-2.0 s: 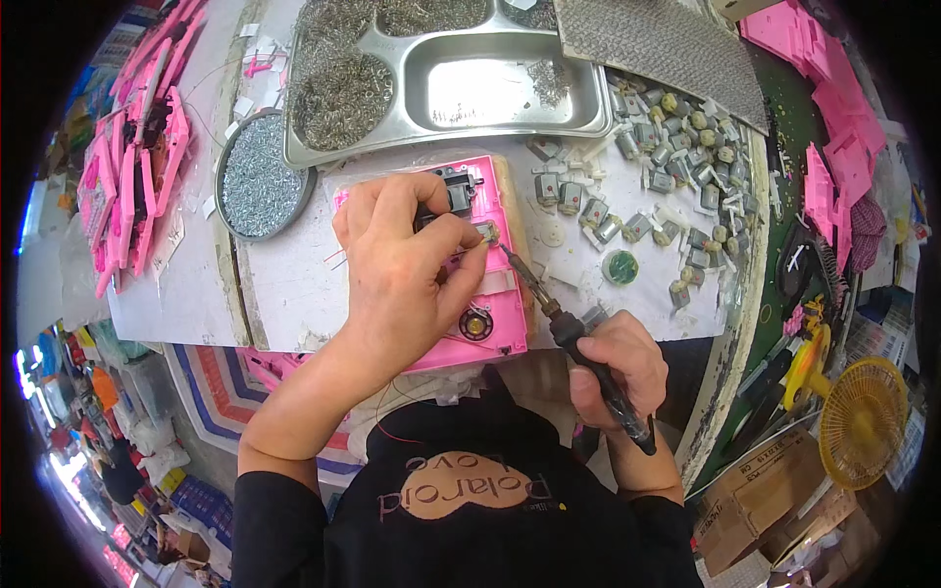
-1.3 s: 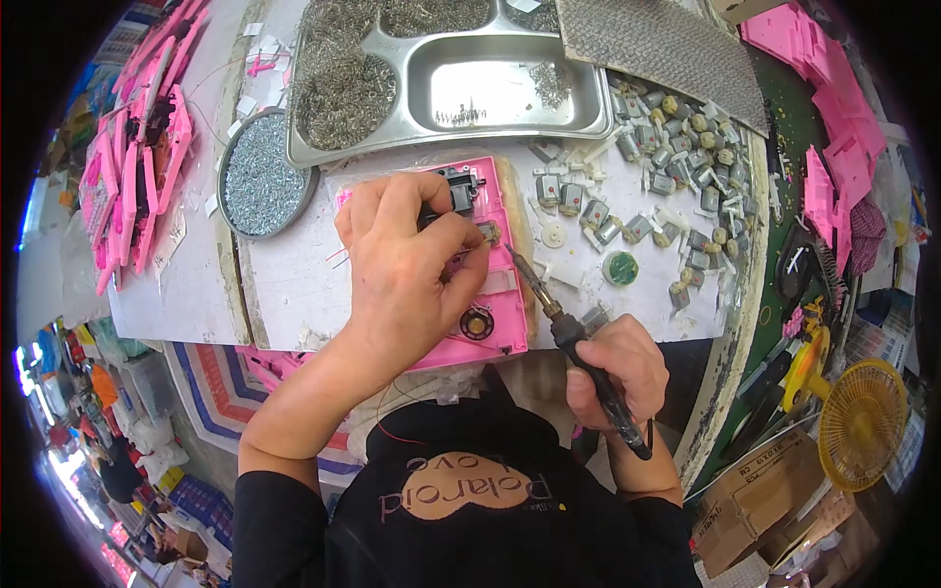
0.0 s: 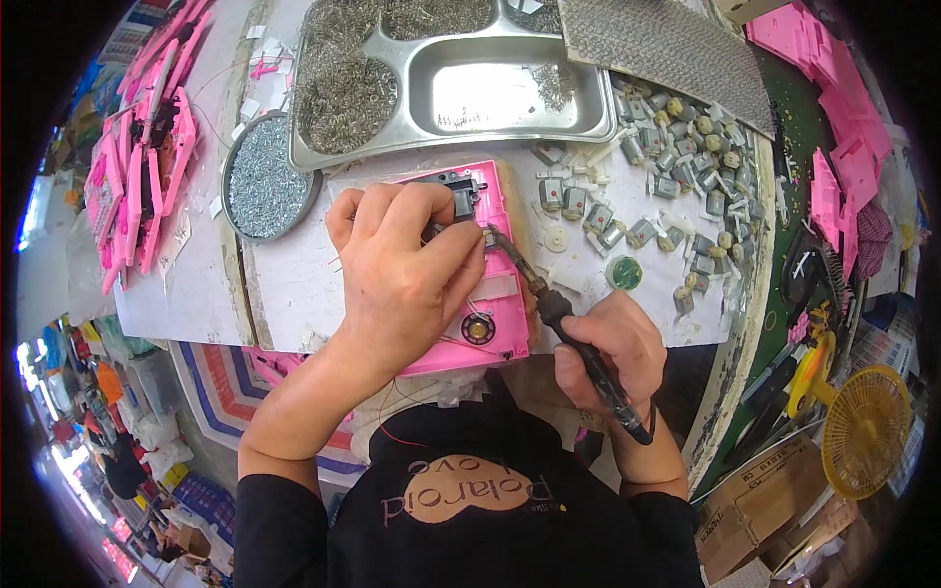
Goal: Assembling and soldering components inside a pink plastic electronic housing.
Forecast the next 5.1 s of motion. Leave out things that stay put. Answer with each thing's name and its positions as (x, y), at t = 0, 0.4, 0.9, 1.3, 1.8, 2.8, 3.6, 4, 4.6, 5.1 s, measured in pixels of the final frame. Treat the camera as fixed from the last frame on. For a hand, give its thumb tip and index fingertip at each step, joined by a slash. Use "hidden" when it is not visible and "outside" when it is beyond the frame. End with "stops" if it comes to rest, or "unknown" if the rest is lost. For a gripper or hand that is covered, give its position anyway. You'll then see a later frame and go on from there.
black soldering iron: (563, 319) (573, 325) (578, 320) (600, 317) (568, 281) (449, 178) (571, 260) (528, 308) (523, 303) (539, 306)
left hand: (466, 249)/(472, 232) (465, 250)/(473, 234) (468, 248)/(473, 234) (366, 274)/(356, 258) (414, 245)/(409, 237) (419, 249)/(415, 237) (422, 246)/(409, 245) stops
right hand: (554, 339)/(569, 317) (566, 345)/(579, 327) (569, 340)/(587, 323) (592, 338)/(613, 316) (542, 336)/(567, 290) (446, 233)/(428, 179) (547, 301)/(586, 267) (524, 322)/(526, 303) (524, 316)/(520, 310) (540, 320)/(530, 302)

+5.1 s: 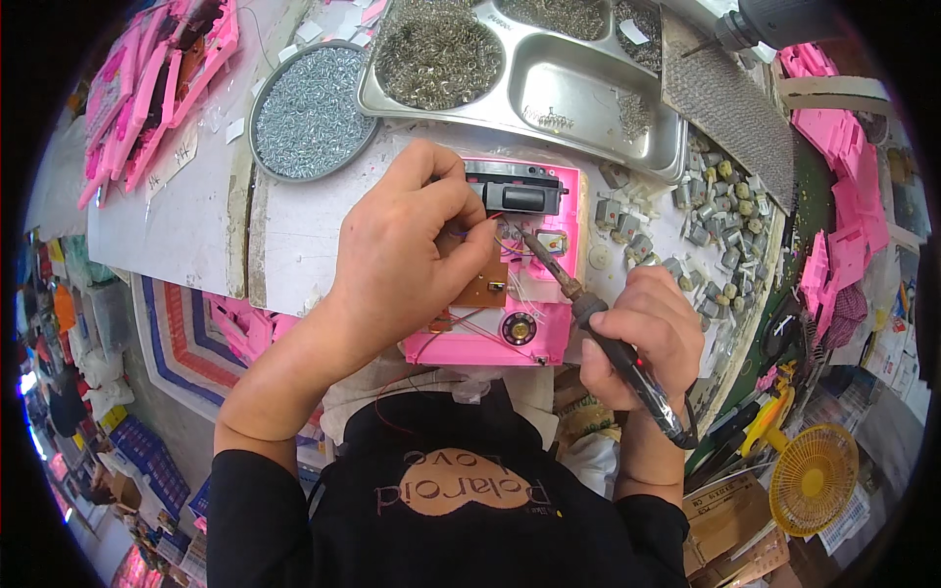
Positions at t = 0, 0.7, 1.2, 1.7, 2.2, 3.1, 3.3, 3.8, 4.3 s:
black soldering iron: (597, 320) (585, 306) (586, 308) (603, 318) (649, 331) (585, 235) (591, 251) (656, 322) (620, 373)
left hand: (482, 229)/(465, 224) (485, 224)/(468, 219) (481, 224)/(469, 218) (482, 222)/(470, 215) (502, 310)/(532, 292) (519, 285)/(512, 274) (510, 280)/(512, 267) (512, 299)/(515, 286) (497, 305)/(508, 298)
right hand: (588, 332)/(597, 316) (578, 316)/(586, 300) (579, 317)/(585, 304) (595, 327)/(605, 313) (637, 346)/(661, 334) (546, 275)/(575, 233) (544, 296)/(575, 256) (616, 352)/(652, 324) (611, 389)/(618, 361)

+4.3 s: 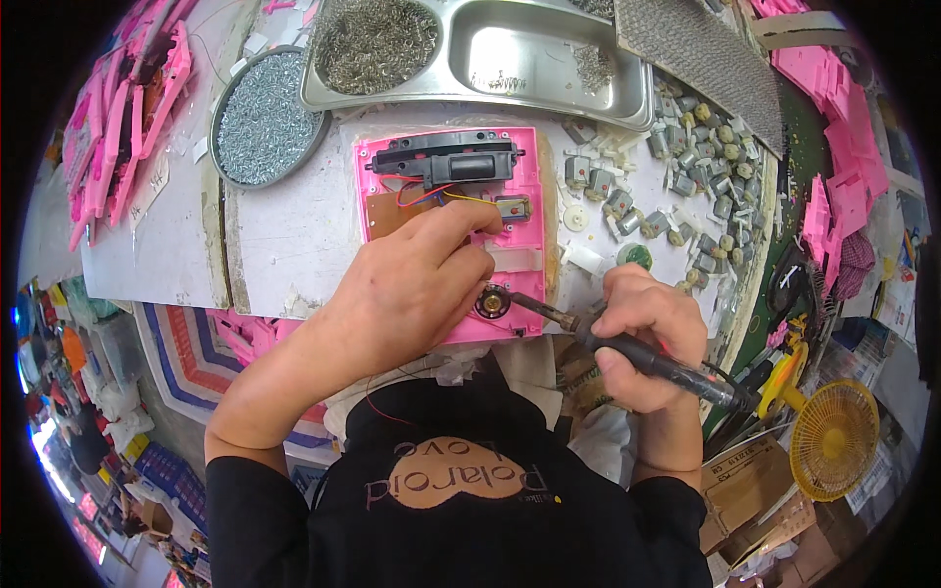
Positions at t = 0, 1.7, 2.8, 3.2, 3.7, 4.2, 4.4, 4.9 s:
black soldering iron: (607, 340) (600, 341) (629, 344) (620, 346) (606, 340) (640, 363) (653, 365) (685, 354)
left hand: (470, 281)/(477, 272) (475, 285)/(479, 273) (474, 288)/(481, 275) (474, 294)/(480, 283) (466, 296)/(484, 282) (464, 299)/(486, 283) (463, 297)/(484, 282) (468, 217)/(474, 200)
right hand: (598, 358)/(603, 327) (593, 352)/(596, 331) (614, 357)/(621, 334) (603, 364)/(609, 335) (590, 351)/(594, 328) (622, 373)/(635, 352) (633, 374)/(648, 351) (642, 367)/(658, 346)

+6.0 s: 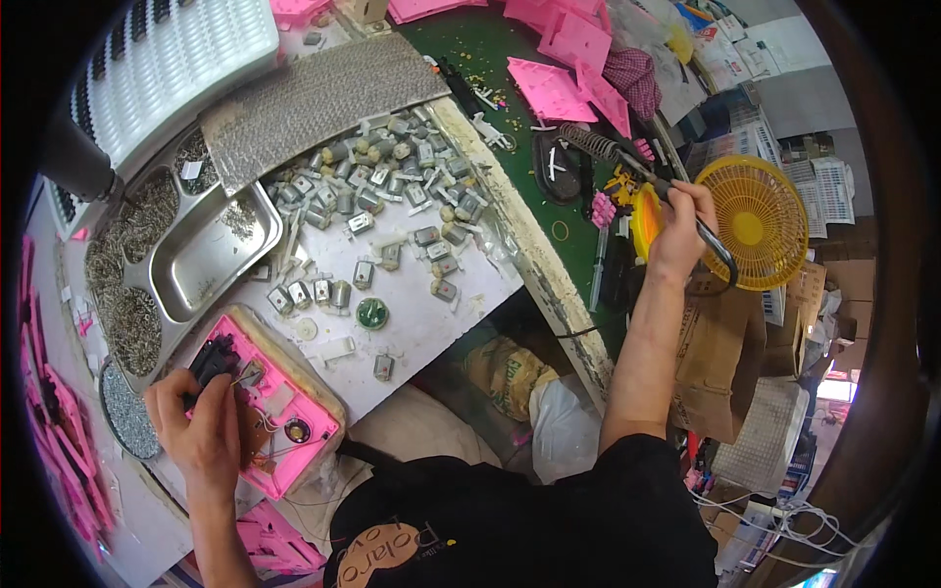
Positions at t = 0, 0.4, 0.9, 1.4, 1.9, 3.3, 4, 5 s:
black soldering iron: (660, 187) (539, 166) stops
left hand: (219, 395)/(214, 382) (236, 395)/(226, 382) (259, 418)/(245, 399) (262, 411)/(252, 383) (264, 407)/(252, 387) (257, 397)/(252, 372) (260, 393)/(252, 368) (249, 372)/(244, 358)
right hand: (672, 190)/(673, 184) (609, 190)/(598, 181) (265, 366)/(282, 349) (277, 361)/(286, 350) (268, 345)/(282, 335) (286, 346)/(289, 342) (275, 352)/(284, 344) (541, 71)/(547, 64)

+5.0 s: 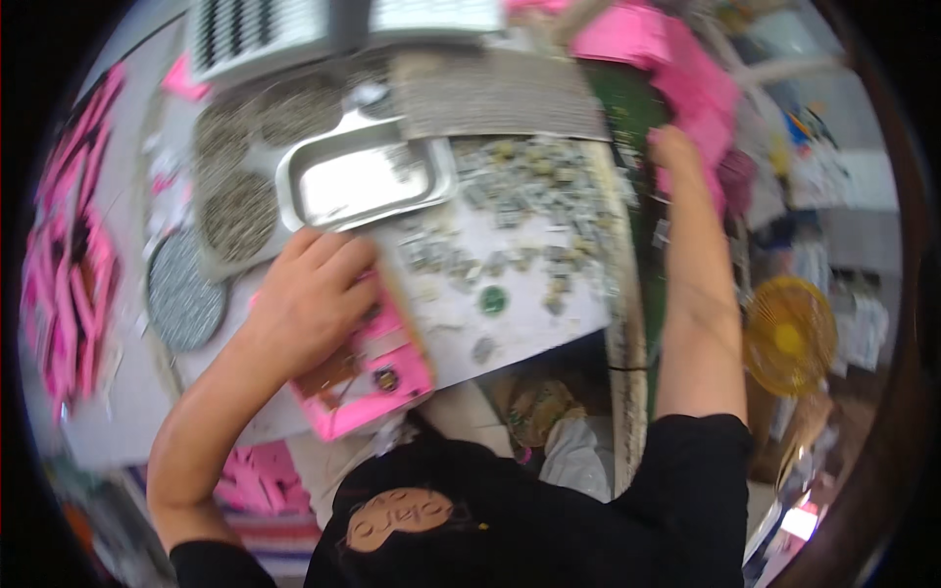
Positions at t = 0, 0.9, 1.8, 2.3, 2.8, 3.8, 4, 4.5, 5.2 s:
pink plastic housing cover: hidden (577, 219) (146, 260) (188, 275) (193, 281) (502, 209) (478, 236) (352, 325) (337, 346)
left hand: (358, 307)/(358, 293) (347, 338)/(365, 297) (111, 340)/(116, 297) (169, 359)/(167, 322) (172, 364)/(169, 327) (358, 399)/(362, 370) (337, 403)/(313, 354) (320, 373)/(242, 298) (313, 389)/(241, 330)
right hand: (653, 139)/(659, 133) (654, 231)/(667, 172) (388, 295)/(390, 272) (372, 298)/(374, 286) (379, 291)/(382, 279) (583, 269)/(573, 201) (555, 291)/(542, 215) (425, 370)/(427, 284) (409, 391)/(391, 303)

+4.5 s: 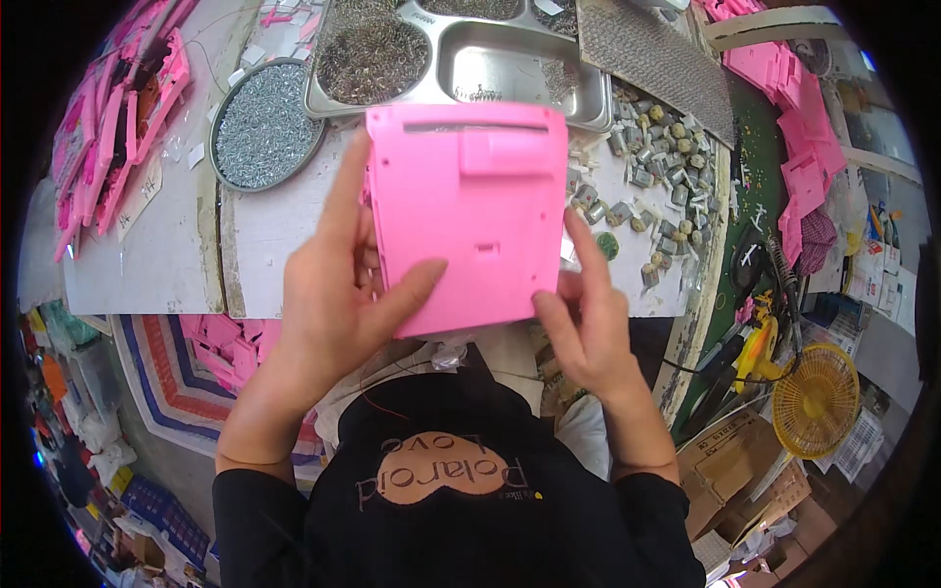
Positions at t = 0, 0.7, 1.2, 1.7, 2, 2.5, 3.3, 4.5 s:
pink plastic housing cover: (469, 218) (434, 237) (455, 231) (441, 231) stops
left hand: (422, 254)/(363, 136) (391, 273)/(332, 180) (415, 259)/(371, 159) (393, 269)/(347, 183) (391, 298)/(363, 235) (259, 159)/(252, 153) (348, 197)/(342, 188) (326, 101)/(319, 96)
right hand: (529, 294)/(569, 207) (498, 311)/(516, 213) (522, 300)/(538, 220) (510, 289)/(520, 204) (503, 293)/(493, 212) (516, 269)/(511, 224) (286, 105)/(288, 100) (539, 155)/(540, 142)

